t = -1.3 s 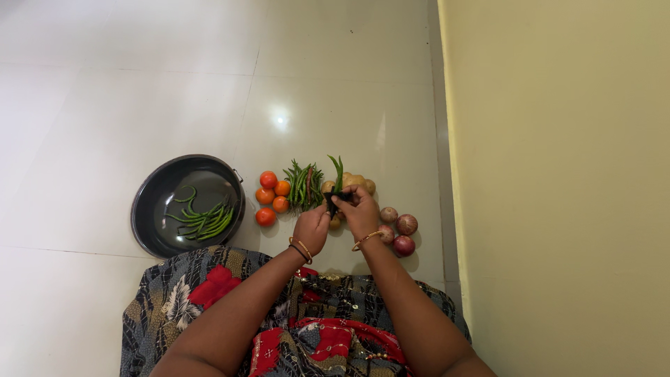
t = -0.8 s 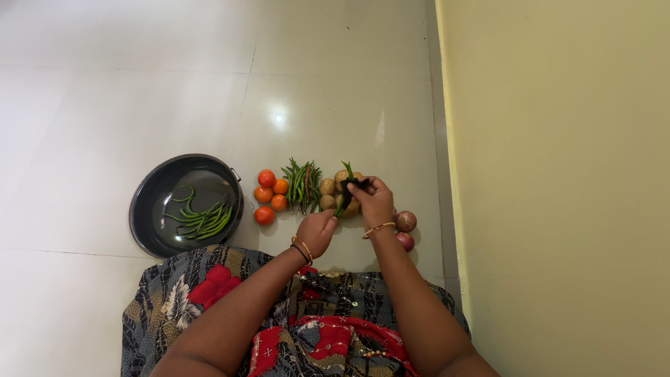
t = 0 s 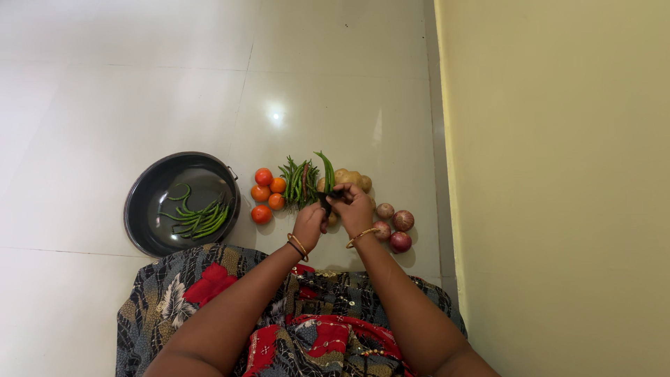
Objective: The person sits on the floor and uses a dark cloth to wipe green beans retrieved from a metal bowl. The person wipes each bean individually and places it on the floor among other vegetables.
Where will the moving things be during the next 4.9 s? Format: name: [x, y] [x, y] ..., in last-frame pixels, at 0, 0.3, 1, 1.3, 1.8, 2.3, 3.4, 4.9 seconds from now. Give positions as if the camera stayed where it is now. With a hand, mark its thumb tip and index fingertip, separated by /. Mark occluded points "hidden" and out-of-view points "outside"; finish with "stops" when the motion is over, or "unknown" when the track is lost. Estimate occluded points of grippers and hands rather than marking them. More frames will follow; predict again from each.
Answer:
dark cloth: [329, 199] [340, 191] [326, 200] [342, 191] [373, 174] [344, 189] [314, 213] [316, 211]
small bunch of green beans: [328, 176] [339, 183] [330, 175] [343, 181] [343, 190] hidden hidden hidden
left hand: [321, 209]/[325, 220] [331, 214]/[329, 221] [322, 208]/[326, 218] [332, 213]/[330, 223] [325, 210]/[327, 218] [297, 199]/[300, 207] [183, 209]/[163, 208] [211, 228]/[203, 234]
right hand: [329, 198]/[335, 189] [341, 190]/[348, 184] [328, 197]/[331, 190] [344, 188]/[349, 183] [377, 172]/[386, 168] [354, 185]/[358, 183] [311, 217]/[319, 207] [312, 213]/[317, 205]

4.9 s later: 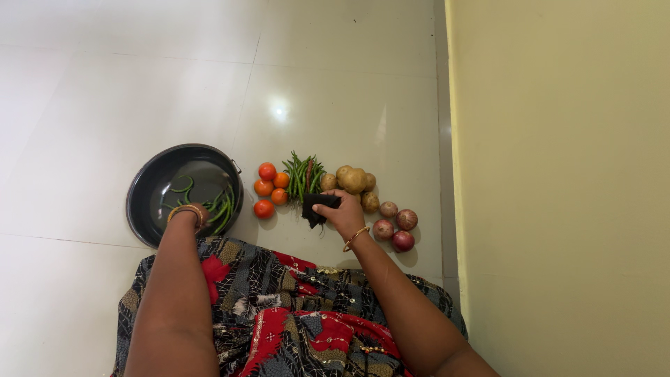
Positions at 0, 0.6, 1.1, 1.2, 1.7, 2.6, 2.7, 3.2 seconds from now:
dark cloth: [318, 206] [328, 200] [344, 190] [341, 190] [341, 194] [332, 202] [330, 204] [337, 197]
small bunch of green beans: hidden [185, 163] [305, 189] [313, 200] [319, 196] [322, 204] [322, 205] [320, 191]
left hand: [212, 221]/[204, 226] [177, 159]/[182, 173] [290, 190]/[291, 204] [303, 197]/[303, 210] [311, 184]/[318, 193] [316, 192]/[321, 190] [321, 197]/[324, 196] [291, 174]/[296, 172]
right hand: [315, 208]/[320, 200] [330, 190]/[326, 191] [341, 183]/[338, 183] [342, 183]/[337, 185] [329, 190]/[327, 189] [319, 204]/[327, 211] [318, 207]/[326, 214] [327, 190]/[328, 194]

